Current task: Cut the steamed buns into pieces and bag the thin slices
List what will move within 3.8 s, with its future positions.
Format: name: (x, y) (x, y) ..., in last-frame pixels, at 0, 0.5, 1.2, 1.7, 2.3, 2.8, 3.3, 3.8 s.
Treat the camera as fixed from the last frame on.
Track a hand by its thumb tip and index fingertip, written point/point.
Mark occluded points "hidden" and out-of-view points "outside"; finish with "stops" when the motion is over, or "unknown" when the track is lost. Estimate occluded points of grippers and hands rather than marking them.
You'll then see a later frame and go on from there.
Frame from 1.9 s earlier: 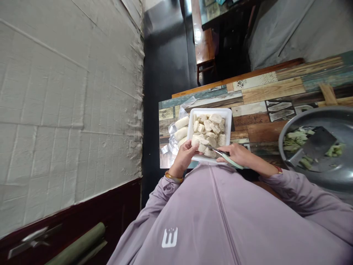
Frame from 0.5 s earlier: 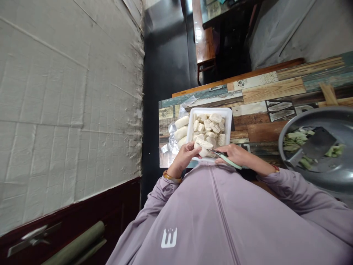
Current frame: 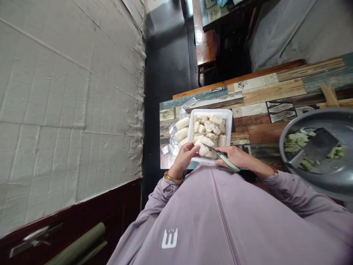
partly cut white steamed bun: (202, 146) (203, 149) (196, 141) (198, 142) stops
left hand: (201, 146)/(202, 146) (203, 147)/(204, 148) (194, 141)/(194, 139) (197, 143)/(195, 143) (199, 144)/(197, 145) (200, 143)/(196, 146) (200, 144)/(197, 148) (198, 143)/(197, 144)

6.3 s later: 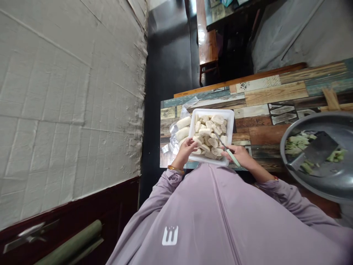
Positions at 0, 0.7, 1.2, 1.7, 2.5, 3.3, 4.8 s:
green-handled scissors: (227, 149) (216, 155) (214, 158) (214, 155) (226, 151) (228, 152) (225, 155)
white steamed bun: (183, 133) (183, 133) (183, 131) (186, 134) (196, 144) (202, 146) (204, 156)
left hand: (199, 142)/(197, 140) (176, 137)/(175, 138) (183, 135)/(180, 133) unknown
right hand: (221, 154)/(220, 150) (210, 158)/(211, 154) (208, 160)/(210, 156) (208, 157)/(209, 152) (221, 163)/(217, 144) (222, 158)/(217, 148) (222, 162)/(218, 158)

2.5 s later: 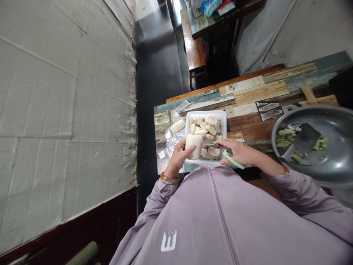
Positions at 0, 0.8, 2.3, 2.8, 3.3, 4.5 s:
green-handled scissors: (223, 150) (225, 151) (222, 155) (229, 157) (229, 154) hidden
white steamed bun: (194, 146) (200, 148) (202, 157) (201, 159) (198, 149) (199, 153)
left hand: (195, 146)/(195, 140) (203, 147)/(203, 141) (208, 155)/(207, 150) (203, 157)/(203, 150) (199, 152)/(198, 144) (202, 152)/(202, 145)
right hand: (220, 163)/(214, 145) (220, 158)/(214, 148) (220, 161)/(216, 158) (227, 165)/(221, 153) (226, 165)/(219, 150) unknown

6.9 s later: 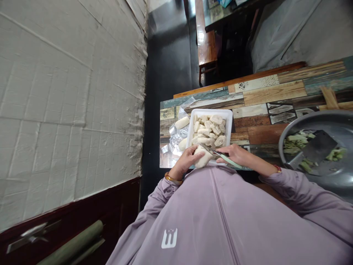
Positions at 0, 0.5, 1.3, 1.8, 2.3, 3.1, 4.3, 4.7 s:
white steamed bun: (202, 157) (196, 148) (198, 147) (198, 148) (198, 148) (200, 153) (200, 152) (195, 146)
left hand: (205, 153)/(206, 150) (199, 149)/(199, 142) (201, 149)/(200, 141) (200, 148)/(201, 140) (198, 147)/(200, 142) (202, 152)/(204, 146) (201, 149)/(203, 146) (196, 146)/(196, 140)
right hand: (216, 160)/(215, 158) (221, 162)/(217, 148) (220, 167)/(213, 149) (219, 161)/(216, 152) (220, 166)/(216, 151) (216, 163)/(211, 156) (215, 159)/(213, 155) (220, 163)/(216, 149)

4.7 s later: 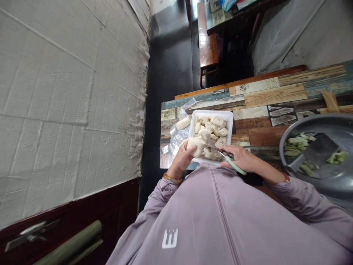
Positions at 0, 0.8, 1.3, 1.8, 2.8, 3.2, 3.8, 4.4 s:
white steamed bun: (195, 146) (196, 147) (196, 148) (198, 147) (199, 146) (198, 145) (203, 150) (201, 152)
left hand: (197, 146)/(196, 141) (198, 147)/(197, 141) (198, 149)/(198, 143) (200, 149)/(202, 143) (201, 149)/(201, 142) (198, 147)/(198, 141) (205, 151)/(208, 146) (205, 152)/(206, 146)
right hand: (220, 164)/(217, 150) (217, 167)/(211, 151) (218, 163)/(214, 155) (218, 167)/(213, 152) (216, 161)/(213, 151) (219, 165)/(216, 152) (214, 166)/(210, 153) (216, 161)/(213, 156)

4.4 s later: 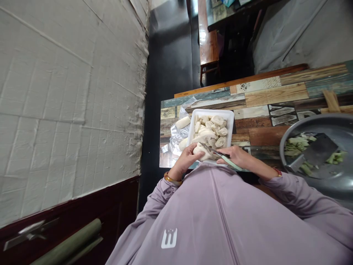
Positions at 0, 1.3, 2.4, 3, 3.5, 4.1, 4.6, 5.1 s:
white steamed bun: (201, 152) (198, 145) (199, 143) (201, 145) (200, 148) (200, 146) (203, 151) (201, 155)
left hand: (205, 153)/(206, 146) (200, 150)/(199, 143) (200, 148)/(201, 142) (203, 150)/(203, 145) (202, 152)/(203, 152) (198, 146)/(202, 145) (203, 151)/(206, 152) (202, 152)/(203, 156)
right hand: (217, 161)/(213, 156) (219, 167)/(213, 148) (219, 164)/(215, 150) (222, 167)/(215, 150) unknown

